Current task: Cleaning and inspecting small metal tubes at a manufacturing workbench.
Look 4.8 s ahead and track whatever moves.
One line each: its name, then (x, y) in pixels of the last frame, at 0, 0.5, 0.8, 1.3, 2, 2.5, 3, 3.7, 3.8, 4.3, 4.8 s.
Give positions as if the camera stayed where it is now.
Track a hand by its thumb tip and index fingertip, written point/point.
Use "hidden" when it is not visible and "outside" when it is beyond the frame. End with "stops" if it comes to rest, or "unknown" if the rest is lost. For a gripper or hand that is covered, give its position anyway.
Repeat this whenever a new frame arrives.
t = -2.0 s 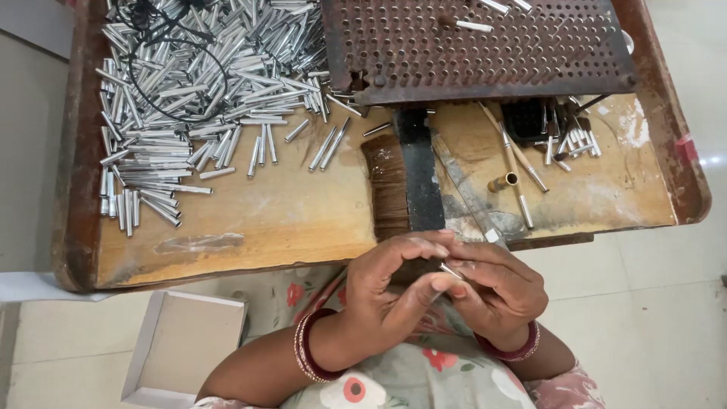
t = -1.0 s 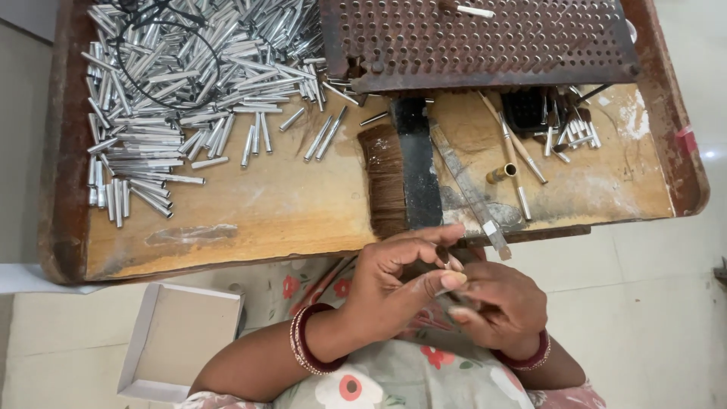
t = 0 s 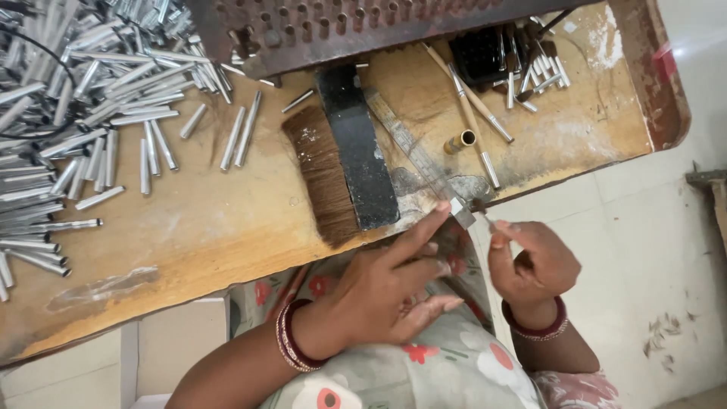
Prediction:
brass cylinder mould: (459, 142) (459, 142) (459, 142) (459, 142) (459, 142) (459, 142) (459, 142) (473, 138) (475, 137) (486, 134) (475, 133)
tuft of brown bristles: hidden hidden hidden hidden (390, 214) (389, 239) (430, 190) (475, 138) (480, 141) (492, 130) hidden
left hand: (451, 303)/(445, 270) (335, 233)/(296, 164) (342, 272)/(299, 177) (309, 243)/(292, 202) (331, 237)/(308, 209) (389, 258)/(383, 263) (394, 258)/(390, 264) (470, 178)/(484, 78) (458, 153)/(489, 74) (450, 154)/(491, 58) (333, 243)/(291, 147)
right hand: (504, 226)/(504, 220) (402, 240)/(407, 214) (380, 233)/(388, 217) (343, 211)/(355, 208) (406, 219)/(418, 198) (393, 260)/(402, 232) (414, 303)/(434, 221) (489, 131)/(489, 132) (492, 132)/(493, 131) (464, 197)/(507, 102) (455, 140)/(479, 125)

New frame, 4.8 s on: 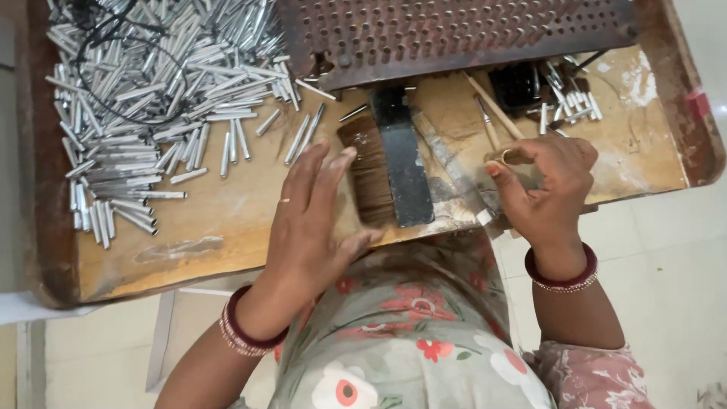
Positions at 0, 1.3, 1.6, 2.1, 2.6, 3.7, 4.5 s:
brass cylinder mould: (503, 159) (511, 169) (499, 163) (487, 166) stops
tuft of brown bristles: hidden hidden (504, 159) (506, 162) (495, 228) (441, 239) (468, 235)
left hand: (374, 243)/(351, 157) (317, 198)/(320, 193) (322, 202)/(323, 197) (370, 207)/(365, 192) (481, 234)/(480, 228) (437, 245)/(438, 248) (349, 172)/(359, 144)
right hand: (485, 164)/(507, 153) (479, 176)/(503, 166) (489, 173)/(509, 151) (527, 154)/(525, 156) (518, 235)/(506, 228) (443, 241)/(456, 230) (483, 229)/(488, 217)

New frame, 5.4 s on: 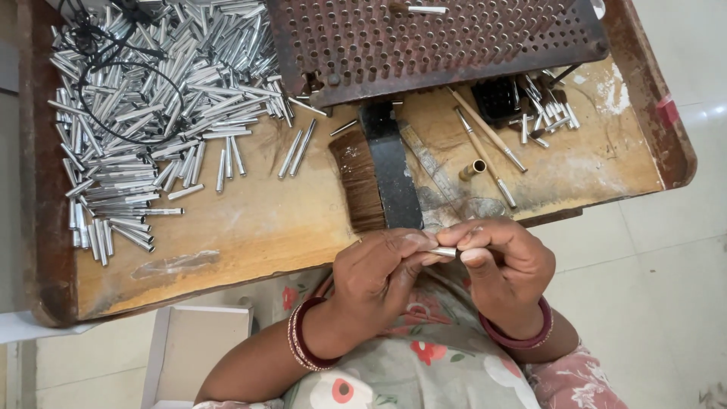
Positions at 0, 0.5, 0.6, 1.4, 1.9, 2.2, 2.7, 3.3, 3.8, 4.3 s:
small silver metal tube: (442, 251) (442, 258) (439, 256) (440, 262) (403, 230) (382, 208) (381, 204) (410, 237) (444, 269) (440, 276)
wooden push rod with metal ends: (485, 158) (485, 158) (485, 158) (485, 158) (485, 158) (511, 151) (437, 241) (485, 154) stops
left hand: (428, 253)/(423, 238) (422, 262)/(426, 248) (420, 260)/(419, 247) (422, 264)/(421, 251) (407, 242)/(405, 227) (380, 216)/(377, 214) (370, 213)/(374, 205) (413, 247)/(408, 237) (417, 259)/(420, 252) (408, 253)/(414, 259)
right hand: (473, 251)/(469, 243) (451, 272)/(464, 252) (442, 314)/(466, 227) (463, 356)/(505, 241) (489, 184)/(494, 178) (519, 164)/(533, 168) (460, 248)/(466, 238) (479, 205)/(492, 186) (440, 279)/(449, 259) (440, 286)/(450, 271)

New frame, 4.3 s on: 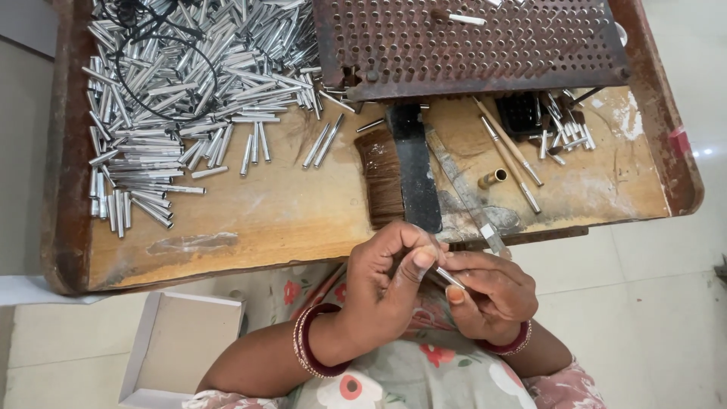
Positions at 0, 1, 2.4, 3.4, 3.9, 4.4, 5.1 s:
small silver metal tube: (450, 278) (510, 265) hidden hidden hidden hidden hidden
brass cylinder mould: (492, 178) (492, 178) (492, 178) (492, 178) (492, 178) (492, 178) (507, 179)
tuft of brown bristles: hidden hidden hidden (401, 206) (452, 237) (524, 182) (512, 177)
left hand: (427, 251)/(430, 259) (468, 299)/(468, 264) (409, 231)/(360, 156) (379, 227)/(376, 213) (449, 238)/(442, 242) (472, 259)/(460, 219) (493, 202)/(517, 130)
right hand: (452, 288)/(461, 274) (509, 267)/(520, 261) (424, 230)/(433, 209) (407, 205)/(413, 200) (452, 239)/(463, 236) (548, 173)/(544, 181) (500, 205)/(529, 157)

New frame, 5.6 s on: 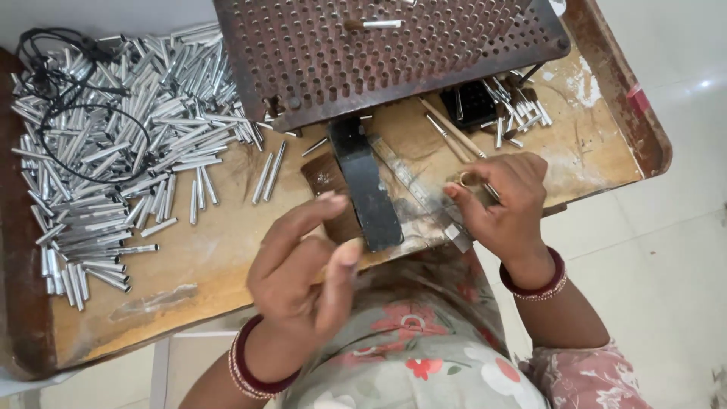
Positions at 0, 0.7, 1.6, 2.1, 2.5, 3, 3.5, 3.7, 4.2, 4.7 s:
small silver metal tube: hidden hidden hidden hidden hidden hidden hidden hidden (186, 134) (424, 290)
brass cylinder mould: (470, 182) (463, 191) (464, 192) (450, 191) stops
tuft of brown bristles: hidden hidden (469, 187) (465, 226) (432, 239) (438, 247) (455, 237) (450, 241) (451, 240) (438, 258)
left hand: (350, 240)/(337, 248) (272, 243)/(245, 229) (285, 242)/(258, 228) (420, 243)/(413, 210) (430, 253)/(429, 257) (377, 235)/(377, 221) (185, 151)/(185, 143) (190, 147)/(190, 143) (186, 143)/(177, 128) (425, 298)/(426, 293)
right hand: (445, 186)/(460, 168) (444, 201)/(462, 187) (463, 191)/(472, 181) (498, 231)/(485, 218) (470, 269)/(458, 230) (452, 246)/(456, 232) (469, 230)/(473, 224) (463, 233)/(464, 229) (466, 234)/(467, 231) (459, 261)/(459, 245)

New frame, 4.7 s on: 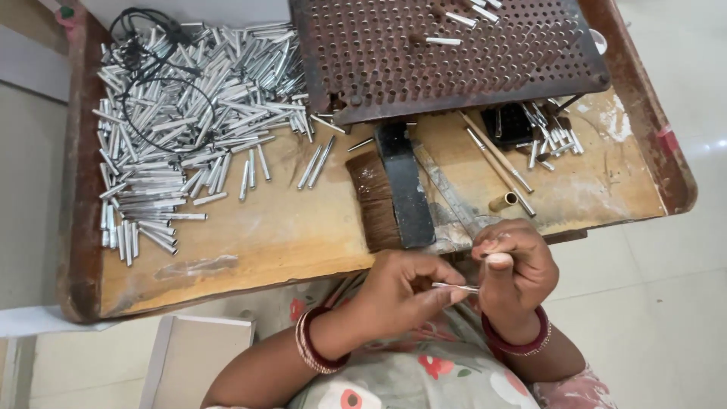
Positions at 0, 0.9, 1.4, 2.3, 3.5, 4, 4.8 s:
small silver metal tube: (456, 287) (441, 264) (437, 270) (446, 278) (377, 215) (384, 222) (447, 281)
wooden push rod with metal ends: (501, 172) (501, 172) (501, 172) (501, 172) (475, 243) (436, 253) (498, 179)
tuft of brown bristles: (478, 254) (455, 267) hidden hidden hidden hidden hidden
left hand: (457, 295)/(457, 291) (427, 266)/(424, 252) (422, 271)/(419, 257) (433, 281)/(435, 268) (373, 222)/(376, 215) (383, 232)/(383, 227) (431, 279)/(426, 264)
right hand: (500, 259)/(499, 246) (469, 263)/(465, 254) (445, 288)/(456, 259) (448, 281)/(458, 261) (500, 244)/(517, 235) (463, 253)/(470, 249) (446, 287)/(456, 268)

